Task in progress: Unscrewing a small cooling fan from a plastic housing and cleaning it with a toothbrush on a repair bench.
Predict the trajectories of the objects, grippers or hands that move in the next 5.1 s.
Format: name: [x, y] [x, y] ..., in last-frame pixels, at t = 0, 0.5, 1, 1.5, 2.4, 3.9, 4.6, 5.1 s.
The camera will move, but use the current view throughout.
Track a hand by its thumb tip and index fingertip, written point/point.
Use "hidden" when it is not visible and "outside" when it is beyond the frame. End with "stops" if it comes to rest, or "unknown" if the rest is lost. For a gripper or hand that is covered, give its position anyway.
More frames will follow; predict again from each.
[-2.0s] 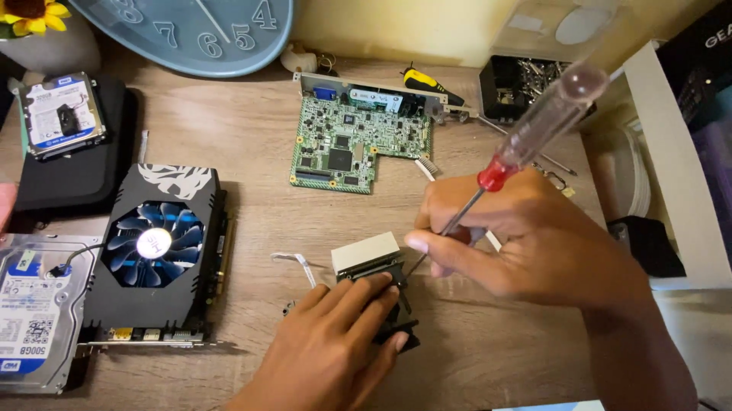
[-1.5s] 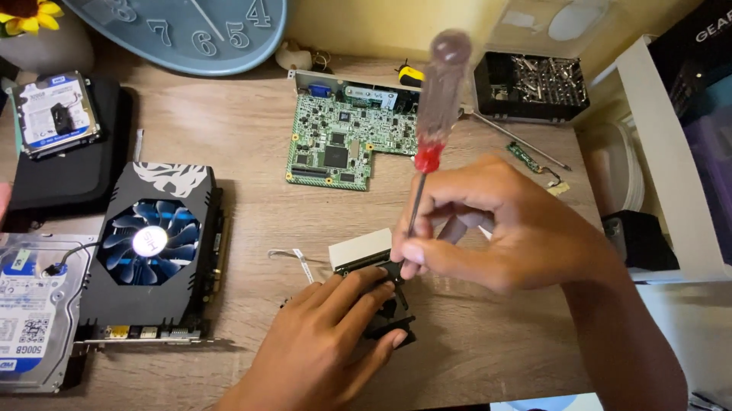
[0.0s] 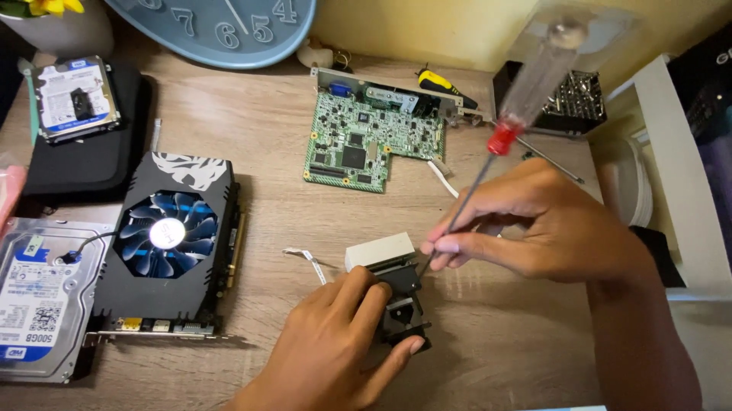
long screwdriver with clear and red handle: [498, 146] [518, 143] [553, 190] [558, 202] [529, 148] [461, 244] stops
black plastic housing assembly with silver heatsink: [387, 291] [389, 293] [389, 294] [389, 295] [391, 295] [400, 313] [367, 265] [351, 207]
white and pink toothbrush: [452, 191] [452, 191] [452, 191] [452, 191] [452, 191] [452, 191] [452, 191] [485, 215]
left hand: [423, 340]/[387, 308] [423, 344]/[387, 313] [425, 348]/[392, 309] [424, 349]/[392, 312] [425, 348]/[394, 310] [415, 358]/[418, 342] [367, 254]/[371, 225] [348, 172]/[349, 162]
right hand: [440, 253]/[426, 248] [438, 258]/[423, 256] [449, 273]/[431, 271] [450, 275]/[446, 288] [450, 261]/[463, 269] [410, 288]/[396, 264] [426, 307]/[418, 231] [473, 209]/[485, 213]

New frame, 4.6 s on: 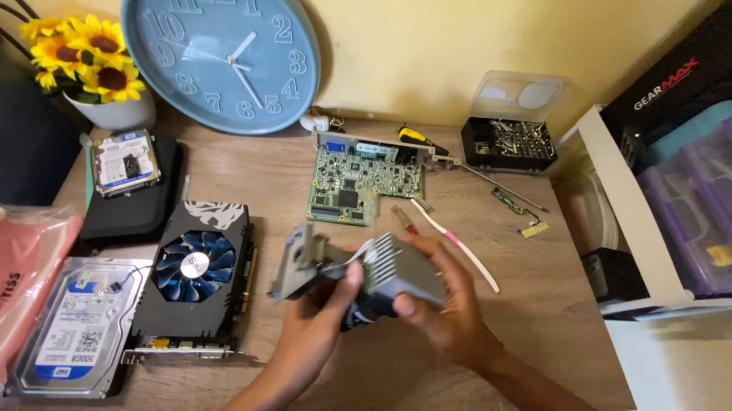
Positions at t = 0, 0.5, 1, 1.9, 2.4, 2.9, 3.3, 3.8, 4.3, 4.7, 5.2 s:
black plastic housing assembly with silver heatsink: [357, 280] [343, 236] [344, 284] [348, 282] [354, 297] [351, 299] [364, 294] [368, 294] [365, 295] [368, 294] [361, 270]
white and pink toothbrush: [453, 240] [457, 242] [462, 220] [457, 284] [447, 287] [448, 304] [444, 272] [442, 244] [448, 267] [444, 276] [458, 255]
left hand: [356, 271]/[361, 252] [339, 206]/[341, 202] [370, 265]/[373, 256] [359, 262]/[365, 264] [369, 276]/[378, 278] [369, 275]/[380, 284] [382, 272]/[380, 272] [387, 294]/[381, 285] [363, 268]/[363, 253] [355, 260]/[354, 243] [360, 269]/[358, 251]
right hand: [400, 302]/[395, 250] [448, 237]/[458, 239] [458, 226]/[448, 224] [452, 292]/[436, 288] [439, 291]/[433, 294] [446, 311]/[429, 306] [440, 274]/[430, 273] [436, 251]/[425, 246] [449, 267]/[440, 262] [445, 277]/[435, 269] [457, 263]/[446, 253]

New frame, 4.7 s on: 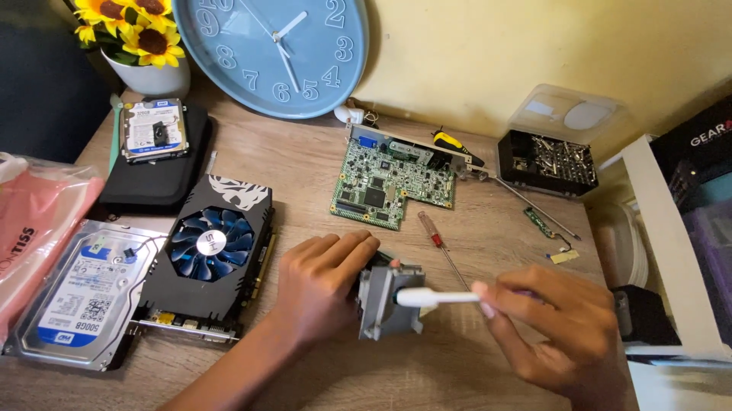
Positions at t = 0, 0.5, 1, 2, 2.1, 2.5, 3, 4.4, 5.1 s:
long screwdriver with clear and red handle: [460, 275] [460, 275] [460, 275] [460, 275] [460, 275] [460, 275] [460, 275] [465, 264] [679, 292]
black plastic housing assembly with silver heatsink: [388, 300] [384, 275] [399, 280] [379, 277] [380, 280] [379, 277] [373, 276] [375, 322] [371, 309]
white and pink toothbrush: [480, 297] [497, 276] [451, 260] [463, 259] [467, 266] [436, 271] [459, 288] [487, 252] [487, 252]
left hand: [378, 262]/[380, 244] [383, 273]/[384, 254] [404, 263]/[403, 249] [388, 263]/[376, 249] [386, 275]/[377, 249] [386, 277]/[377, 252] [377, 272]/[376, 266] [392, 323]/[375, 289] [383, 313]/[345, 269]
right hand: [481, 298]/[473, 289] [495, 284]/[484, 271] [424, 290]/[418, 270] [467, 260]/[465, 255] [471, 268]/[470, 263] [450, 291]/[435, 261] [476, 314]/[453, 285] [440, 247]/[447, 244] [684, 297]/[679, 267]

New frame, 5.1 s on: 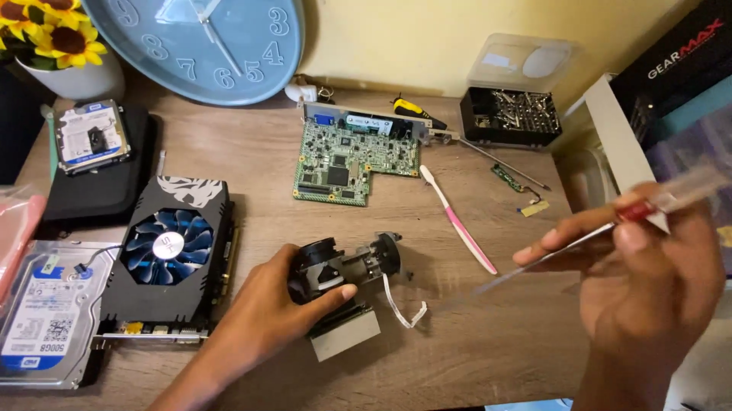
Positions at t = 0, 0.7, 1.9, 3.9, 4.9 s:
long screwdriver with clear and red handle: [600, 231] [542, 240] [544, 342] [518, 322] [496, 299]
black plastic housing assembly with silver heatsink: [341, 291] [342, 287] [335, 275] [346, 277] [338, 280]
left hand: [350, 293]/[312, 255] [349, 292]/[307, 231] [418, 289]/[421, 288] [410, 277]/[417, 274] [403, 283]/[408, 263]
right hand: [627, 234]/[622, 205] [541, 244]/[566, 228] [611, 387]/[547, 334] [647, 363]/[599, 318] [430, 284]/[427, 261]

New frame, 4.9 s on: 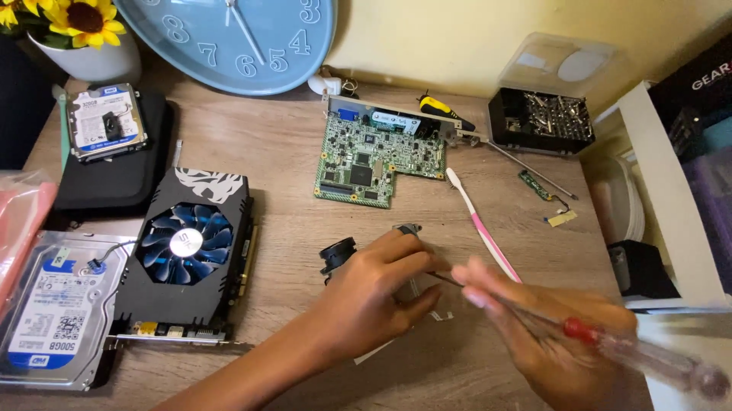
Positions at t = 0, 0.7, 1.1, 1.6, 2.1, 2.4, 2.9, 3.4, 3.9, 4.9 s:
long screwdriver with clear and red handle: [563, 326] [566, 296] [573, 289] [550, 285] [539, 264] [531, 289] [569, 304] [656, 263] [657, 247] [730, 178]
black plastic housing assembly with silver heatsink: [368, 285] [365, 285] [383, 279] [381, 281] [383, 281] [380, 281] [378, 283] [379, 278] [375, 270] [408, 294]
left hand: [436, 293]/[444, 273] [431, 281]/[443, 257] [409, 273]/[408, 266] [404, 269]/[416, 265] [408, 268]/[412, 264] [399, 274]/[412, 267] [389, 280]/[413, 260] [395, 280]/[415, 269] [425, 278]/[422, 265] [449, 210]/[452, 215]
right hand: [474, 298]/[473, 275] [464, 274]/[458, 262] [481, 283]/[451, 253] [457, 273]/[481, 258] [457, 267]/[453, 258] [437, 278]/[463, 246] [473, 287]/[447, 267] [540, 255]/[523, 239] [544, 246]/[522, 234] [612, 197]/[623, 178]

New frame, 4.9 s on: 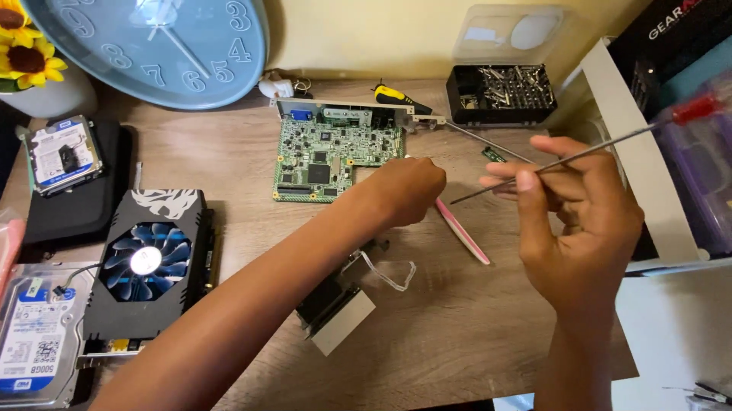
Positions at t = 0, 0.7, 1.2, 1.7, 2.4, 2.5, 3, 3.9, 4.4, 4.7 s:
long screwdriver with clear and red handle: [629, 135] [593, 187] [474, 224] [453, 211] [401, 169] [400, 172] [411, 180] [356, 203] stops
black plastic housing assembly with silver heatsink: [335, 292] [335, 292] [326, 283] [319, 282] [319, 285] [319, 284] [307, 280] [311, 282] [315, 286] [320, 284]
left hand: [413, 197]/[416, 202] [308, 225]/[341, 201] [356, 265]/[334, 224] [356, 265]/[333, 231] [355, 251]/[340, 219] [356, 251]/[341, 218] [346, 233]/[343, 219] [338, 236]/[340, 231] [344, 242]/[346, 237] [329, 256]/[345, 239]
right hand: [525, 169]/[533, 148] [468, 214]/[465, 196] [383, 234]/[382, 229] [368, 230]/[365, 231] [347, 217]/[340, 213] [346, 218]/[338, 214] [345, 222]/[333, 215] [373, 221]/[348, 179] [402, 198]/[385, 172] [387, 219]/[384, 160]

